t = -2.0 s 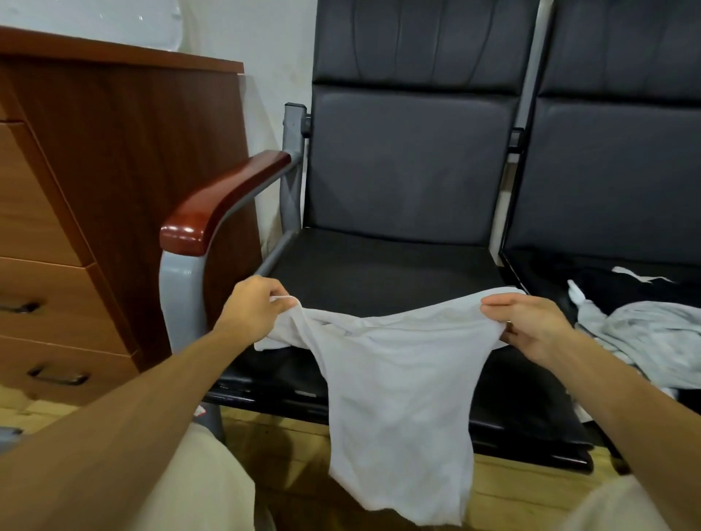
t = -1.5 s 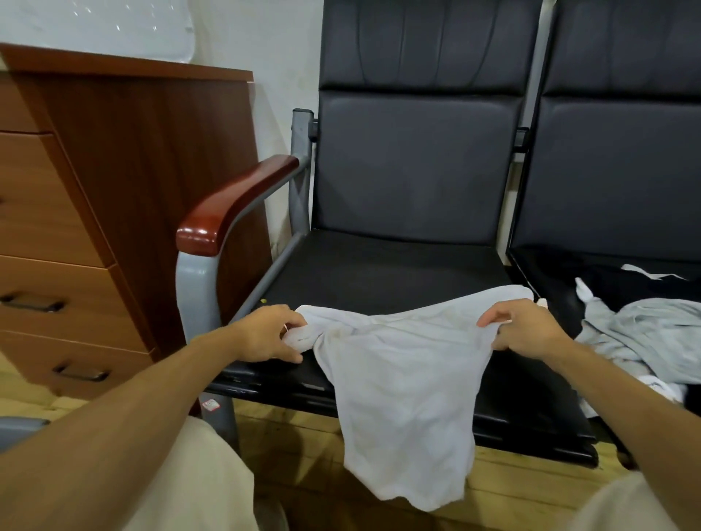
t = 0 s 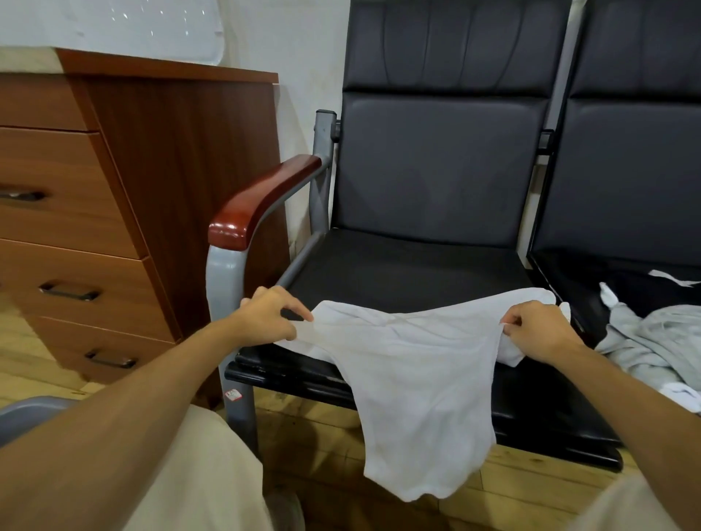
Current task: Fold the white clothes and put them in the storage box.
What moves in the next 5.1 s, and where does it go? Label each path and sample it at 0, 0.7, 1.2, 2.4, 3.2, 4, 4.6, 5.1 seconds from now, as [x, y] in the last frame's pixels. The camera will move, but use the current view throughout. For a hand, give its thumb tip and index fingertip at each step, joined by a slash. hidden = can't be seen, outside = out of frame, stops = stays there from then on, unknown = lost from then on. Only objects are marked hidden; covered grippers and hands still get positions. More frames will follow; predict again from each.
white tank top: [418, 370] [411, 364] [407, 372] [408, 372] [411, 377] [430, 372] [440, 365] [438, 362]
left hand: [292, 332]/[312, 320] [312, 341]/[325, 338] [305, 343]/[318, 340] [306, 343]/[314, 342] [299, 361]/[311, 349] [334, 311]/[332, 308] [328, 296]/[332, 297] [326, 310]/[319, 302]
right hand: [509, 320]/[503, 326] [487, 363]/[481, 369] [488, 363]/[483, 366] [503, 361]/[500, 368] [497, 358]/[506, 372] [511, 313]/[513, 316] [498, 300]/[496, 303] [492, 302]/[495, 306]

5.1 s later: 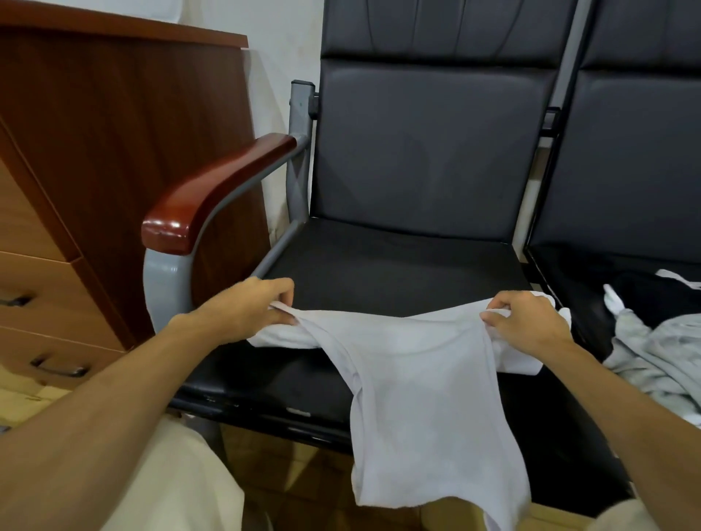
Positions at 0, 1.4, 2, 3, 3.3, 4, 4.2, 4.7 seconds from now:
white tank top: [422, 383] [397, 353] [405, 382] [404, 416] [406, 398] [404, 343] [405, 339] [406, 351]
left hand: [293, 321]/[284, 313] [270, 212]/[281, 230] [265, 70]/[281, 100] [254, 226]/[260, 250] [289, 231]/[272, 237] [339, 207]/[331, 204] [348, 214]/[342, 208] [349, 340]/[354, 311]
right hand: [485, 311]/[488, 315] [555, 250]/[551, 282] [691, 87]/[651, 139] [662, 286]/[644, 307] [561, 272]/[596, 296] [501, 224]/[505, 228] [487, 232]/[490, 231] [484, 332]/[480, 317]

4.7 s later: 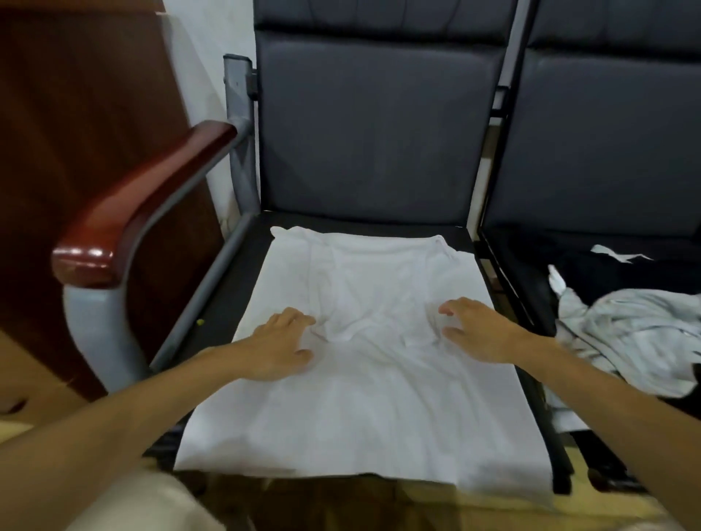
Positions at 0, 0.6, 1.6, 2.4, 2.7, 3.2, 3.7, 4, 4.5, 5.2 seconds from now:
white tank top: [370, 353] [373, 365] [378, 357] [368, 329] [372, 339] [384, 389] [367, 350] [363, 350] stops
left hand: [312, 349]/[315, 316] [274, 386]/[280, 349] [309, 373]/[319, 374] [212, 336]/[206, 344] [229, 323]/[248, 322] [231, 310]/[241, 320] [246, 265]/[250, 266] [245, 279]/[252, 271] [305, 299]/[319, 285] [317, 336]/[326, 315]
right hand: [443, 327]/[440, 309] [482, 391]/[469, 354] [483, 415]/[484, 427] [521, 347]/[516, 335] [501, 342]/[486, 345] [505, 360]/[506, 371] [459, 275]/[456, 284] [467, 287]/[459, 278] [419, 322]/[415, 319] [409, 327]/[407, 307]

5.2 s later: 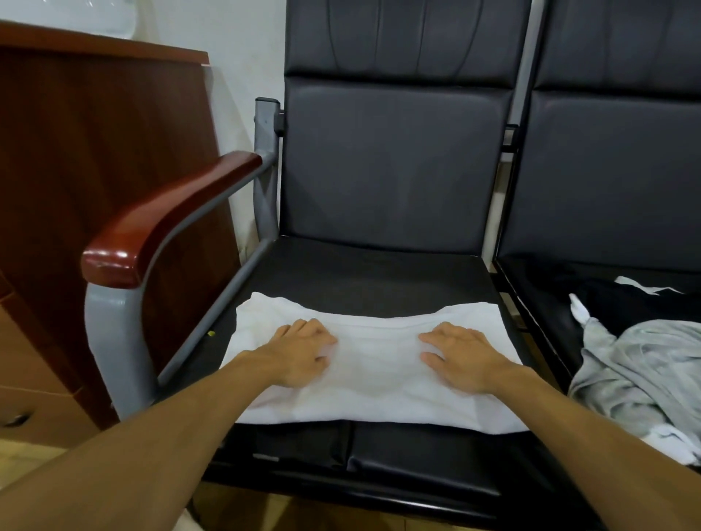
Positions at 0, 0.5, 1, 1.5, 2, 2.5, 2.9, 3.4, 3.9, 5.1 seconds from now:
white tank top: [375, 367] [369, 359] [372, 390] [429, 392] [472, 384] [490, 411] [465, 407] [455, 407] [445, 393] [447, 409]
left hand: [327, 354]/[337, 335] [297, 325]/[287, 288] [255, 340]/[252, 342] [349, 293]/[348, 296] [539, 385]/[524, 372] [469, 451]/[463, 407] [398, 388]/[420, 389] [433, 455]/[457, 422] [514, 454]/[527, 409] [395, 369]/[376, 360]
right hand: [423, 350]/[420, 330] [421, 352]/[421, 327] [427, 389]/[424, 365] [506, 351]/[486, 330] [579, 343]/[552, 327] [544, 360]/[535, 358] [513, 370]/[517, 363] [471, 361]/[462, 361] [505, 360]/[493, 344] [481, 399]/[509, 402]

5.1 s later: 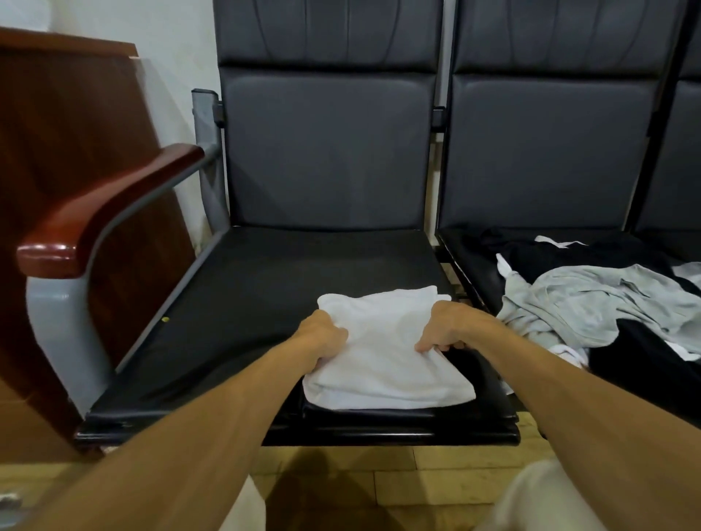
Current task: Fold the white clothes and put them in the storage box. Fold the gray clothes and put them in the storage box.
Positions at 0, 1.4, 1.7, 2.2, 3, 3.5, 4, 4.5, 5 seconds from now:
gray tank top: [600, 307] [600, 307] [600, 307] [600, 307] [600, 307] [614, 300] [590, 269] [375, 290] [348, 332]
right hand: [418, 346]/[439, 344] outside outside outside [466, 286]/[463, 290] [534, 304]/[544, 307] [577, 197]/[556, 212] [366, 232]/[366, 229] [338, 299]/[366, 315]

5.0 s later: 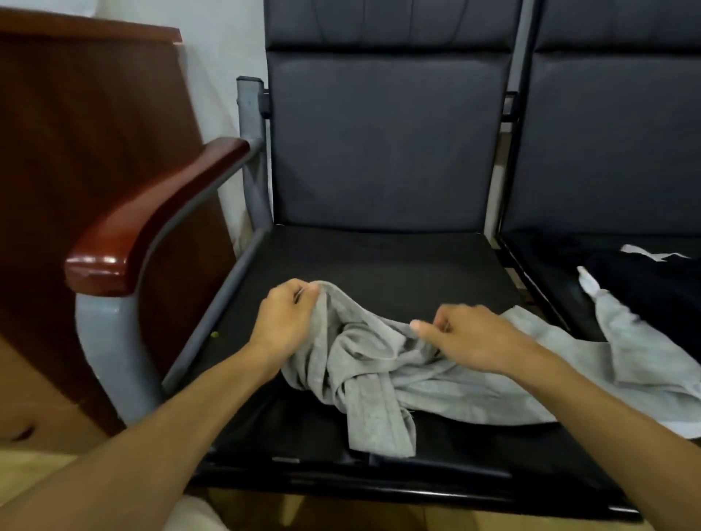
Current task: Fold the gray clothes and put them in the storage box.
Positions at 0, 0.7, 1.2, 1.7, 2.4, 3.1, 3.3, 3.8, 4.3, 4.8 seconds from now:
gray tank top: [422, 367] [410, 369] [429, 506] [392, 442] [412, 470] [400, 475] [392, 468] [411, 399] [420, 395] [451, 444]
left hand: [312, 279]/[318, 298] [317, 294]/[321, 308] [305, 351]/[302, 377] [297, 374]/[281, 384] [308, 322]/[309, 324] [324, 375]/[293, 404] [318, 341]/[323, 356] [342, 292]/[346, 306] [293, 297]/[275, 296] [353, 353]/[370, 349]
right hand: [407, 323]/[437, 342] [424, 278]/[402, 271] [385, 388]/[385, 408] [363, 367]/[380, 370] [469, 384]/[455, 386] [430, 363]/[447, 385] [401, 380]/[419, 374] [451, 304]/[455, 300] [522, 287]/[512, 276] [531, 348]/[511, 342]

